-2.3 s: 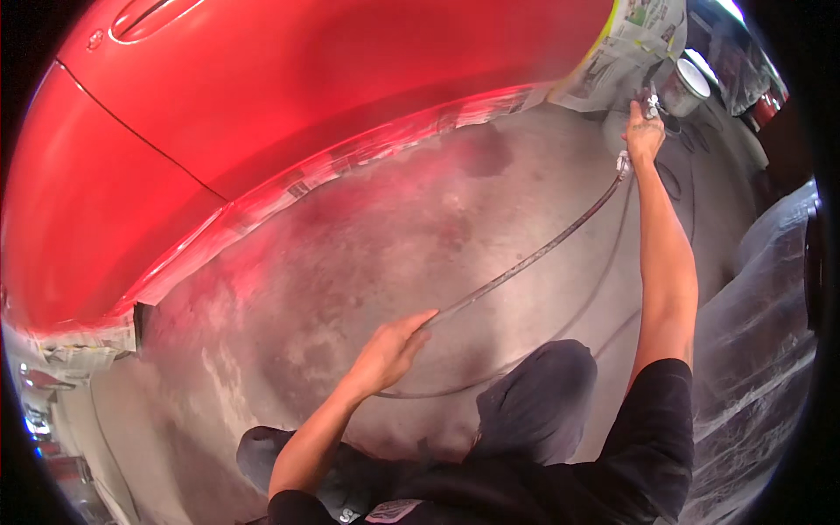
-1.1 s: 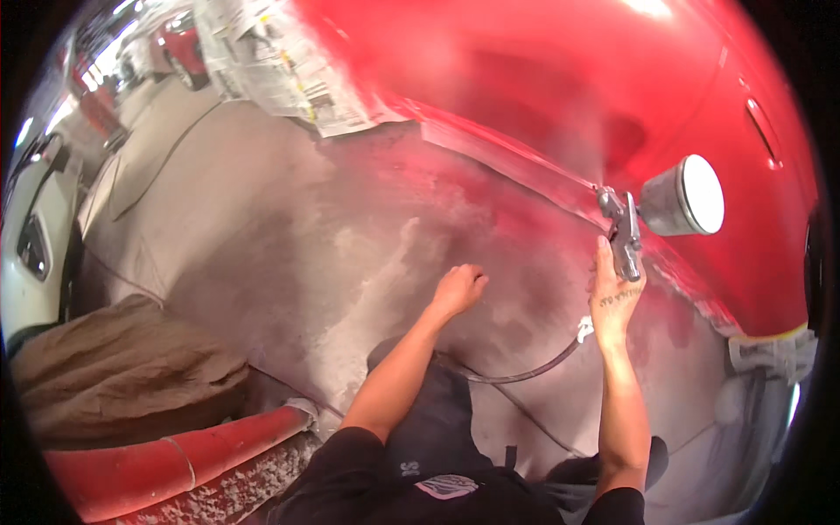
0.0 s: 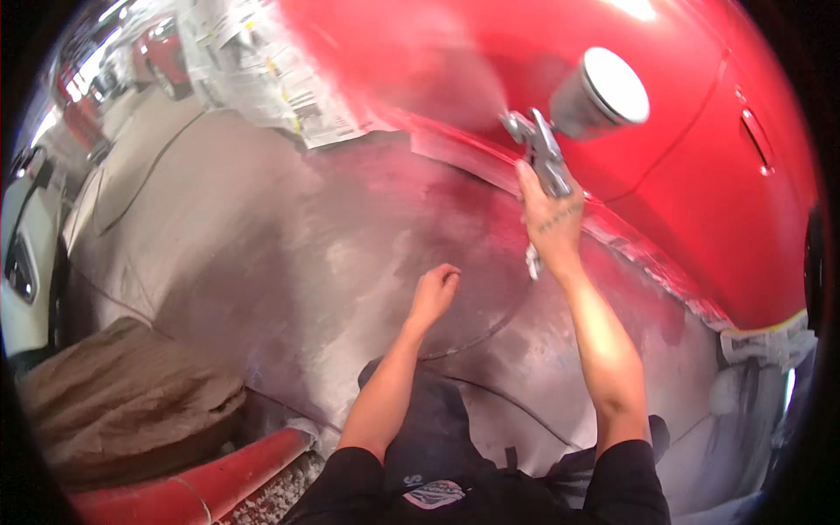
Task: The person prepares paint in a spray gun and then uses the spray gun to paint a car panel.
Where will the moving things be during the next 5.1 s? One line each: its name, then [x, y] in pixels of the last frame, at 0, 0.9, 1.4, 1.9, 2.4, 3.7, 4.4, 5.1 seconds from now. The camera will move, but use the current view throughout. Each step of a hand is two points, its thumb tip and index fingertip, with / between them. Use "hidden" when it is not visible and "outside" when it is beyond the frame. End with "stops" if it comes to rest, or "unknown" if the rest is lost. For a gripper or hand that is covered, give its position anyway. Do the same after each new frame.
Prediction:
metal spray gun with paint cup: [551, 136] [750, 364] [765, 378] [772, 374] [757, 358] outside [746, 249] [780, 367]
long dark air hose: [488, 333] [623, 418] [686, 416] [699, 406] [621, 419] [480, 287] [568, 393] [644, 425]
left hand: [452, 274]/[454, 272] [577, 389]/[564, 388] [652, 397]/[648, 385] [662, 390]/[667, 381] [556, 371]/[563, 369] [449, 354]/[447, 330] [508, 387]/[511, 385] [586, 421]/[580, 411]
right hand: [520, 167]/[526, 170] [735, 366]/[729, 365] [755, 374]/[748, 380] [764, 369]/[757, 374] [743, 359]/[734, 364] [367, 21]/[386, 26] [723, 271]/[721, 271] [770, 367]/[765, 366]

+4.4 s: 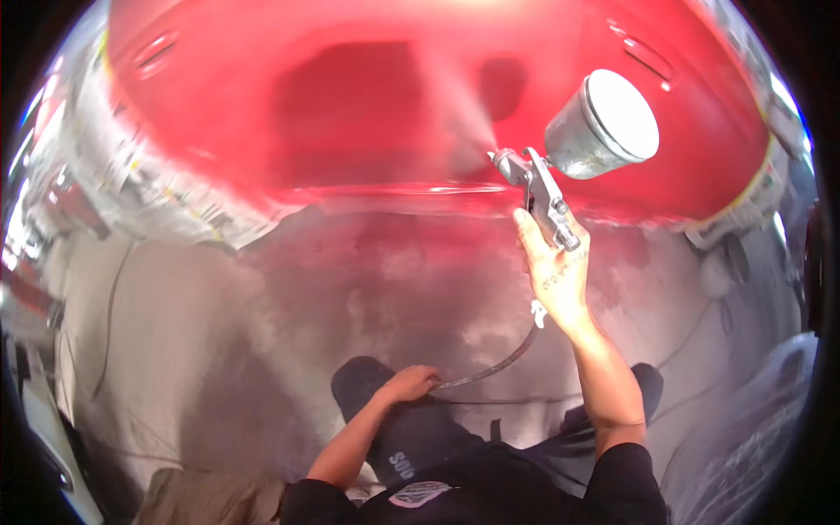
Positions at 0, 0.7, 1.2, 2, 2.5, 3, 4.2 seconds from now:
metal spray gun with paint cup: [550, 173] [739, 246] [762, 241] [761, 229] [727, 197] [559, 79] [518, 34]
long dark air hose: [496, 367] [607, 366] [673, 331] [659, 331] [589, 355] [530, 322] [523, 307]
left hand: [432, 381]/[439, 377] [523, 387]/[517, 379] [606, 351]/[603, 339] [574, 348]/[580, 339] [491, 372]/[493, 368] [464, 388]/[462, 380] [484, 362]/[477, 354]
right hand: [519, 215]/[526, 213] [724, 253]/[718, 254] [752, 242]/[746, 254] [749, 232]/[742, 243] [708, 215]/[703, 222] [531, 122]/[535, 147] [505, 81]/[506, 83]

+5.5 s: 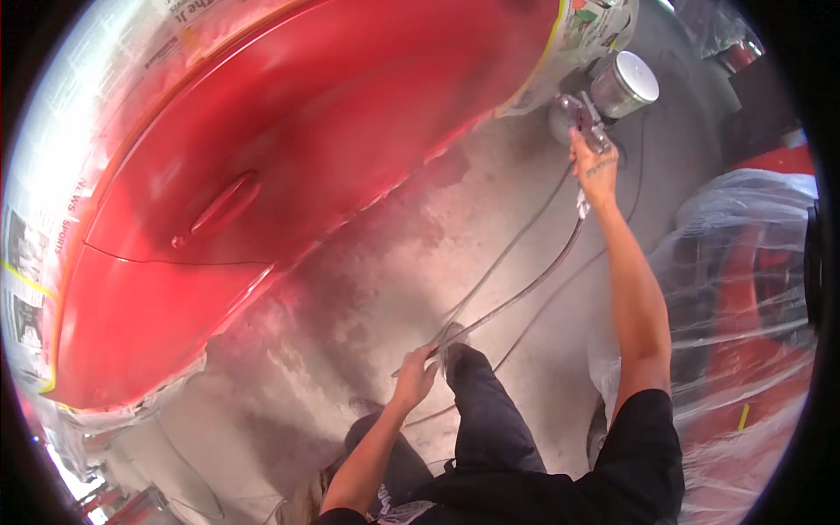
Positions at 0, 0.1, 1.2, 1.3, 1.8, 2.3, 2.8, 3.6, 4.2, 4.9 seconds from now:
metal spray gun with paint cup: [592, 112] [597, 101] [293, 284] [245, 313] [131, 410] [102, 431] [125, 388] [399, 190] [617, 65] [565, 60]
long dark air hose: [522, 293] [525, 283] [407, 400] [399, 405] [326, 401] [245, 406] [321, 392] [445, 369] [546, 264] [505, 284]
left hand: [435, 364]/[433, 345] [441, 359]/[438, 338] [345, 422]/[345, 418] [345, 428]/[344, 422] [343, 447]/[343, 443] [302, 438]/[303, 434] [341, 444]/[341, 438] [388, 424]/[386, 417] [463, 347]/[459, 338] [422, 355]/[422, 345]
right hand: [570, 130]/[571, 139] [577, 118]/[578, 127] [289, 326]/[307, 323] [252, 352]/[265, 348] [143, 426]/[149, 422] [114, 443]/[115, 433] [138, 410]/[142, 400] [379, 241]/[396, 236] [595, 79]/[596, 95] [539, 83]/[549, 93]

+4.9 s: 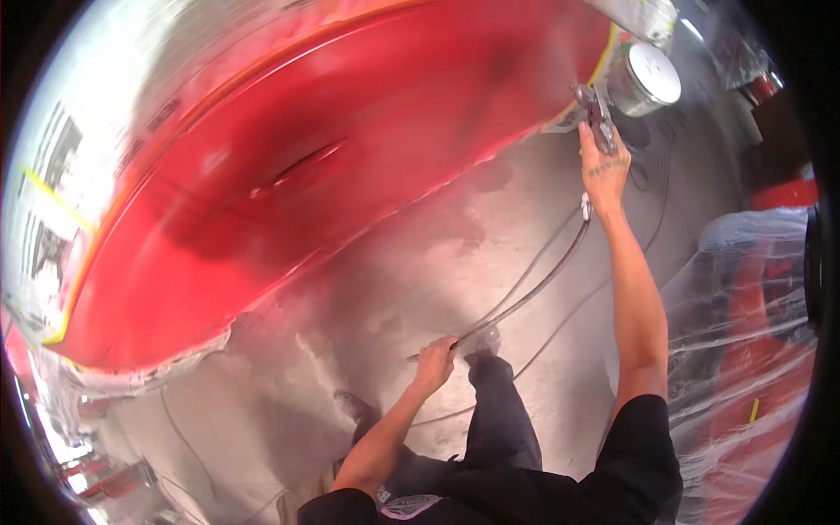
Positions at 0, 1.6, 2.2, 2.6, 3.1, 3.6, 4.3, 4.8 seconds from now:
metal spray gun with paint cup: [604, 105] [97, 397] [116, 366] [245, 258] [601, 94] [634, 32] [281, 65] [66, 338]
long dark air hose: [534, 291] [250, 389] [329, 387] [427, 386] [544, 314] [594, 243] [515, 346] [315, 372]
left hand: [454, 351]/[455, 342] [307, 427]/[306, 422] [341, 433]/[340, 427] [386, 426]/[384, 419] [456, 377]/[455, 369] [510, 320]/[511, 306] [414, 412]/[415, 400] [331, 449]/[330, 441]
right hand: [583, 123]/[589, 130] [108, 410]/[111, 402] [127, 387]/[133, 382] [239, 307]/[258, 292] [578, 120]/[583, 119] [619, 45]/[632, 50] [280, 130]/[325, 151] [81, 358]/[95, 361]

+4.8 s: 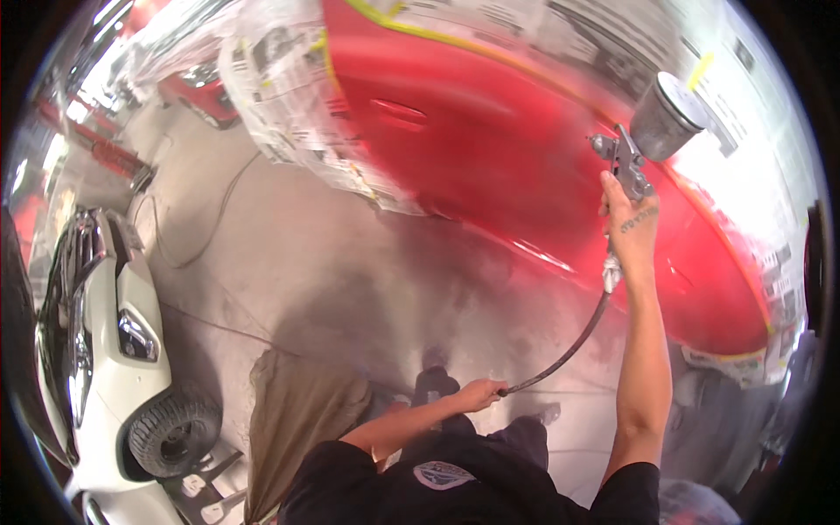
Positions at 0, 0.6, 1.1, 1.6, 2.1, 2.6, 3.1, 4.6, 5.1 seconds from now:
metal spray gun with paint cup: [630, 154] [365, 35] [440, 72] [690, 245] [756, 370] [765, 374] [741, 377] [359, 115] [616, 269]
long dark air hose: [570, 353] [450, 246] [478, 282] [563, 393] [630, 443] [677, 424] [633, 425] [445, 284] [515, 385]
left hand: [498, 400]/[503, 393] [470, 353]/[475, 347] [466, 365]/[469, 360] [502, 413]/[506, 407] [573, 434]/[577, 430] [626, 424]/[633, 416] [580, 412]/[583, 406] [461, 345]/[460, 343] [474, 397]/[475, 391]
right hand: [609, 175]/[609, 198] [350, 63]/[368, 66] [419, 96]/[435, 108] [672, 259]/[669, 264] [745, 368]/[738, 374] [756, 372]/[754, 378] [731, 372]/[728, 377] [354, 150]/[365, 142] [589, 285]/[593, 283]

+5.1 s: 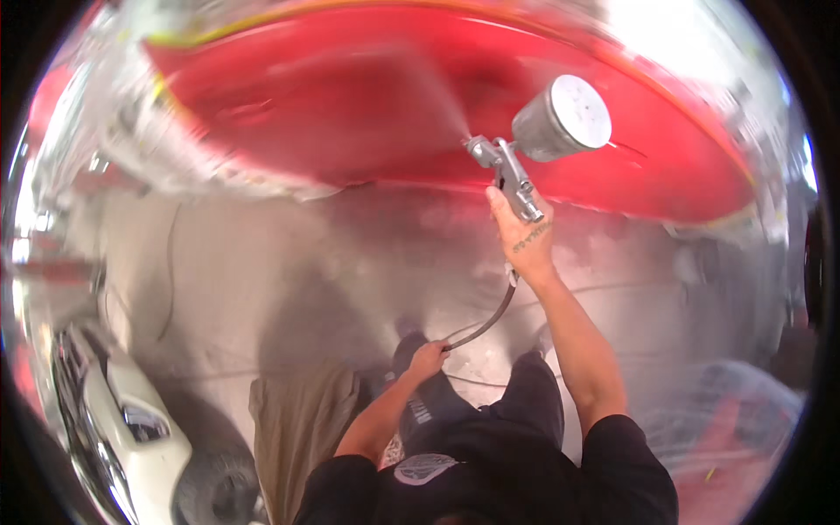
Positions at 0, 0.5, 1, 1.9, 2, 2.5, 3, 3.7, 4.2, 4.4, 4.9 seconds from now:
metal spray gun with paint cup: [513, 161] [731, 258] [758, 265] [779, 281] [779, 280] [779, 254] [778, 259] [765, 279] [743, 295] [729, 300] [707, 299]
long dark air hose: [487, 325] [615, 335] [661, 305] [677, 348] [679, 349] [692, 339] [691, 345] [677, 351] [663, 365] [645, 367] [635, 366]
left hand: [449, 354]/[448, 348] [564, 352]/[565, 343] [622, 318]/[624, 307] [656, 331]/[656, 326] [661, 328]/[660, 324] [681, 329]/[681, 324] [682, 339]/[681, 335] [655, 332]/[652, 330] [631, 376]/[628, 367] [631, 403]/[629, 392] [609, 372]/[614, 352]
right hand: [485, 195]/[492, 189] [719, 259]/[709, 267] [752, 264]/[745, 266] [777, 284]/[770, 282] [778, 283]/[772, 282] [779, 265]/[774, 261] [778, 269]/[774, 267] [762, 285]/[758, 283] [736, 304]/[731, 298] [725, 307]/[719, 303] [700, 305]/[694, 303]

